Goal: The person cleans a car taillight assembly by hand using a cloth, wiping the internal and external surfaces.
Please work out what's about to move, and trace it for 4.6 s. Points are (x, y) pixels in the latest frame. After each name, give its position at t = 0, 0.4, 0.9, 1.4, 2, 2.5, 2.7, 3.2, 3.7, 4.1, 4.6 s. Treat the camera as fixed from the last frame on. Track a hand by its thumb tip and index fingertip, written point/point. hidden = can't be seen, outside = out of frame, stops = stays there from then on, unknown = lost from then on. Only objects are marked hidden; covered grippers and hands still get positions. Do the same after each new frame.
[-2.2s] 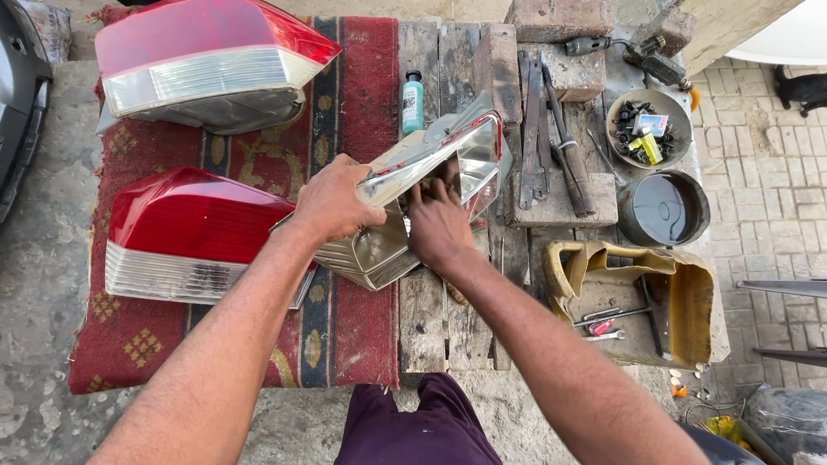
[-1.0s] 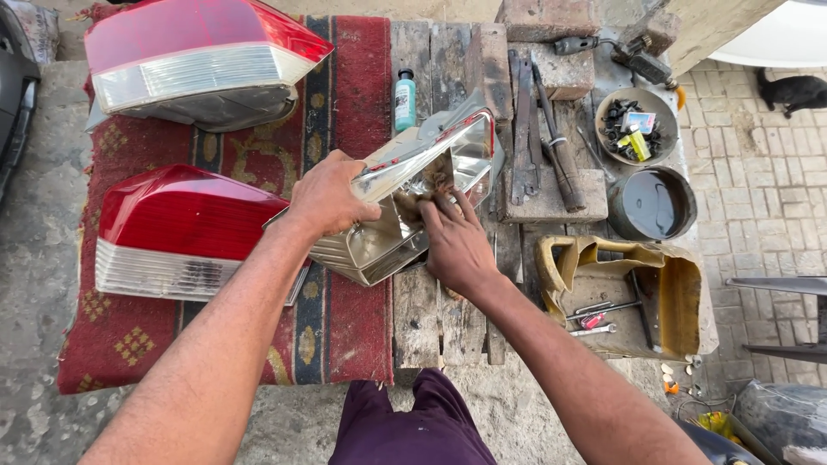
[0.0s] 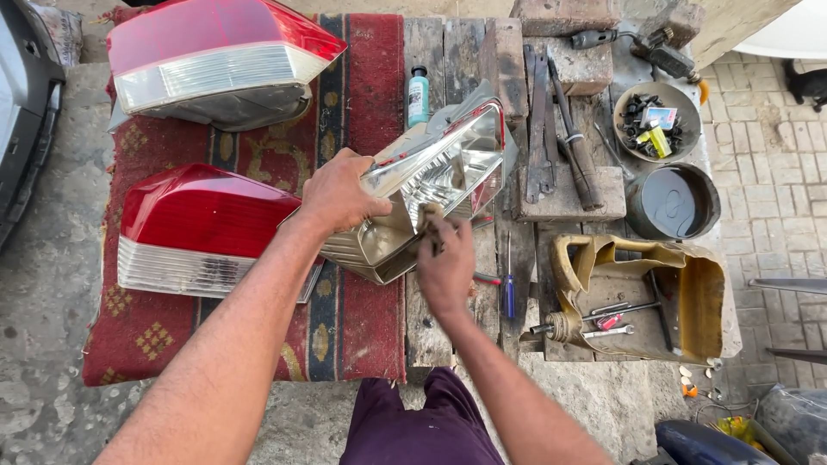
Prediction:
chrome taillight reflector housing: (417, 191) (420, 188) (424, 182) (426, 181) (409, 173) (407, 168) (406, 168) (406, 168) (403, 171) (404, 173) (414, 176)
brown cloth rag: (432, 226) (451, 240) (460, 234) (399, 281) (451, 257) (411, 257) (415, 251) (418, 242) (394, 261) (408, 255) (423, 250)
left hand: (398, 210)/(376, 168) (399, 207)/(379, 173) (402, 209)/(382, 179) (403, 205)/(381, 170) (381, 195)/(356, 171) (381, 191)/(354, 172) (384, 199)/(353, 161) (384, 195)/(354, 160) (382, 201)/(358, 168) (384, 200)/(356, 169) (392, 203)/(368, 168)
right hand: (428, 239)/(428, 218) (488, 205)/(490, 199) (477, 189)/(481, 192) (372, 305)/(378, 310) (457, 251)/(460, 229) (408, 289)/(385, 269) (426, 275)/(405, 249) (412, 271)/(393, 253) (396, 292)/(369, 281) (411, 289)/(382, 277) (412, 297)/(410, 281)

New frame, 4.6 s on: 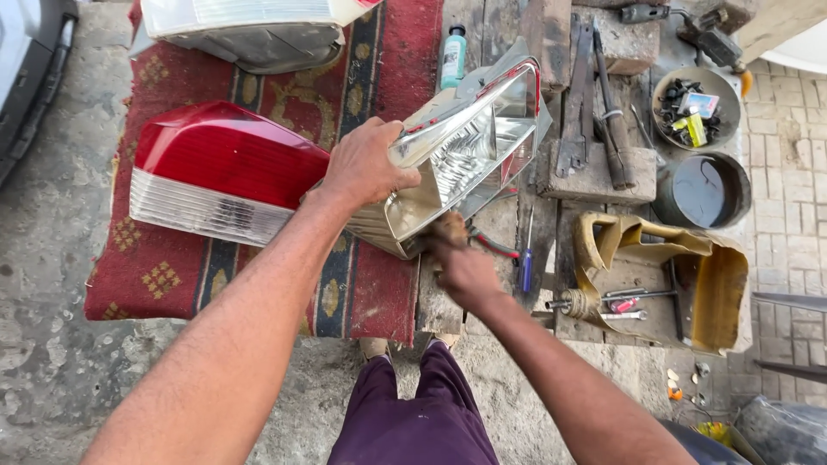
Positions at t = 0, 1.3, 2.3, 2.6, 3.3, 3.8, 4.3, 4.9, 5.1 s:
chrome taillight reflector housing: (450, 155) (444, 157) (444, 160) (442, 156) (442, 159) (450, 163) (444, 168) (434, 153) (433, 146)
brown cloth rag: (447, 232) (440, 238) (434, 259) (435, 237) (448, 251) (473, 233) (462, 235) (462, 251) (426, 229)
left hand: (425, 180)/(402, 143) (412, 184)/(391, 153) (412, 182)/(392, 143) (410, 183)/(387, 147) (415, 182)/(393, 144) (422, 182)/(402, 138) (413, 185)/(393, 145) (399, 174)/(376, 153) (392, 171)/(370, 155)
right hand: (432, 279)/(431, 263) (436, 274)/(407, 247) (404, 292)/(393, 262) (426, 277)/(417, 243) (466, 268)/(436, 237) (462, 255)/(459, 202) (455, 266)/(446, 232) (471, 255)/(461, 250) (442, 250)/(439, 218)

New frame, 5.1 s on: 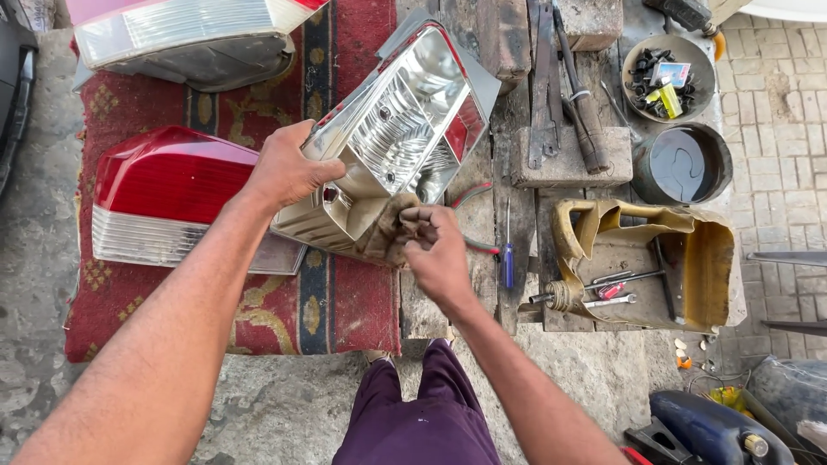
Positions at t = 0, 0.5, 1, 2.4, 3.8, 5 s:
chrome taillight reflector housing: (393, 142) (402, 140) (402, 137) (404, 133) (407, 139) (420, 124)
brown cloth rag: (394, 230) (419, 255) (416, 251) (427, 236) (417, 225) (436, 250)
left hand: (353, 173)/(330, 158) (364, 175)/(333, 138) (364, 172)/(335, 142) (367, 171)/(333, 135) (369, 172)/(340, 140) (424, 196)/(385, 165)
right hand: (412, 249)/(406, 217) (384, 283)/(367, 249) (392, 280)/(372, 253) (396, 257)/(392, 210) (417, 265)/(398, 231) (551, 193)/(511, 206)

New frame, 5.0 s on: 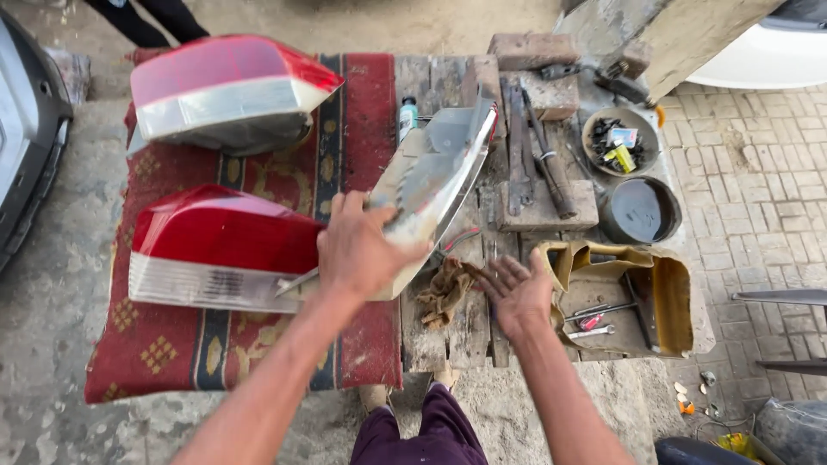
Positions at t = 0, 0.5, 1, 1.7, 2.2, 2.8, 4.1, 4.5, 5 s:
chrome taillight reflector housing: (426, 191) (496, 166) (507, 106) (537, 102) (461, 168) (360, 166) (314, 163) (316, 167) (388, 170)
brown cloth rag: (443, 292) (443, 292) (443, 292) (443, 292) (443, 292) (443, 292) (436, 292) (449, 317) (411, 260)
left hand: (431, 250)/(397, 224) (448, 254)/(445, 231) (441, 224)/(422, 198) (459, 197)/(434, 143) (395, 202)/(376, 180) (339, 211)/(333, 199) (314, 225)/(293, 215) (326, 233)/(301, 214) (378, 231)/(333, 192)
right hand: (539, 246)/(506, 257) (506, 220)/(474, 227) (488, 200)/(473, 207) (526, 169)/(524, 184) (554, 168)/(532, 168) (485, 189)/(495, 181) (436, 288)/(455, 277) (479, 275)/(476, 270) (419, 272)/(418, 251)

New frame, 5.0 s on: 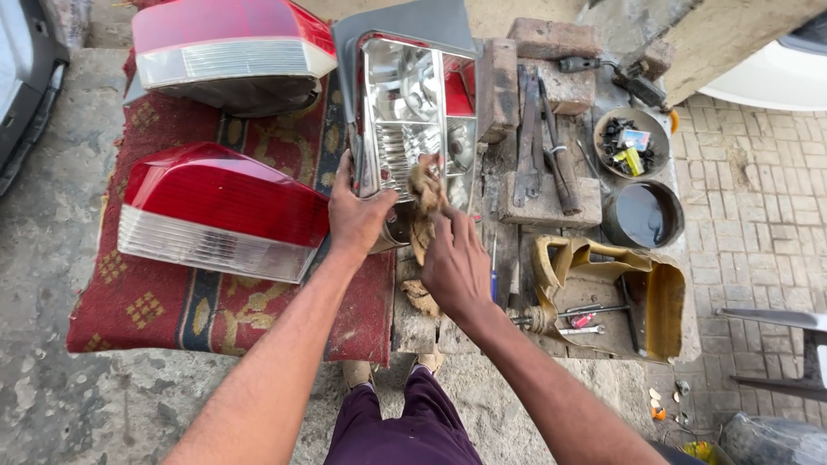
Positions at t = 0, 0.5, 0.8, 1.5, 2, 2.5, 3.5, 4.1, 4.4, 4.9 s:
chrome taillight reflector housing: (411, 136) (433, 137) (440, 142) (411, 169) (404, 168) (400, 172) (398, 173) (398, 170) (404, 175) (408, 172)
brown cloth rag: (424, 230) (419, 268) (417, 275) (448, 268) (447, 273) (400, 195) (401, 211) (417, 201) (421, 206) (422, 224)
left hand: (396, 196)/(353, 153) (405, 197)/(365, 150) (410, 197)/(372, 148) (416, 181)/(355, 148) (415, 167)/(357, 147) (417, 157)/(361, 156) (423, 164)/(363, 158) (426, 164)/(362, 154) (429, 166)/(361, 151) (432, 168)/(363, 145)
right hand: (433, 240)/(434, 220) (427, 266)/(421, 253) (443, 272)/(418, 245) (491, 256)/(478, 248) (466, 270)/(466, 268) (396, 240)/(385, 213) (422, 242)/(388, 223) (404, 248)/(381, 224) (405, 274)/(371, 242) (404, 260)/(379, 251)

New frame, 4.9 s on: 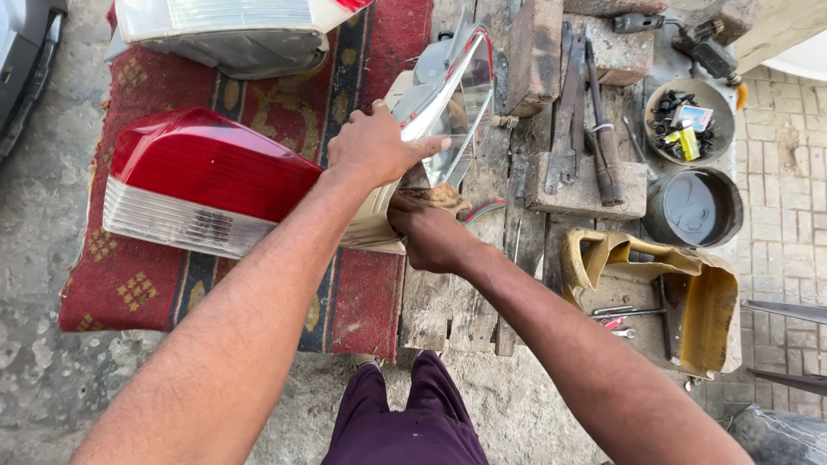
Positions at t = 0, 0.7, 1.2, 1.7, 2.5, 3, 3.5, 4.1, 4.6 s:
chrome taillight reflector housing: (426, 139) (425, 142) (430, 140) (431, 136) (432, 150) (434, 126) (423, 106) (459, 278) (414, 237)
brown cloth rag: (439, 198) (431, 196) (436, 204) (425, 191) (510, 277) (492, 332) (492, 332) (492, 332) (510, 321)
left hand: (454, 135)/(377, 107) (448, 133)/(376, 106) (458, 134)/(381, 105) (451, 137)/(379, 110) (448, 135)/(382, 108) (397, 170)/(360, 119) (370, 207)/(360, 167) (480, 273)/(464, 172) (404, 211)/(366, 175)
right hand: (417, 237)/(391, 226) (448, 228)/(433, 215) (403, 240)/(396, 229) (437, 237)/(422, 226) (531, 286)/(522, 277) (521, 220)/(524, 212) (498, 232)/(516, 159) (520, 212)/(458, 170) (477, 267)/(505, 235)

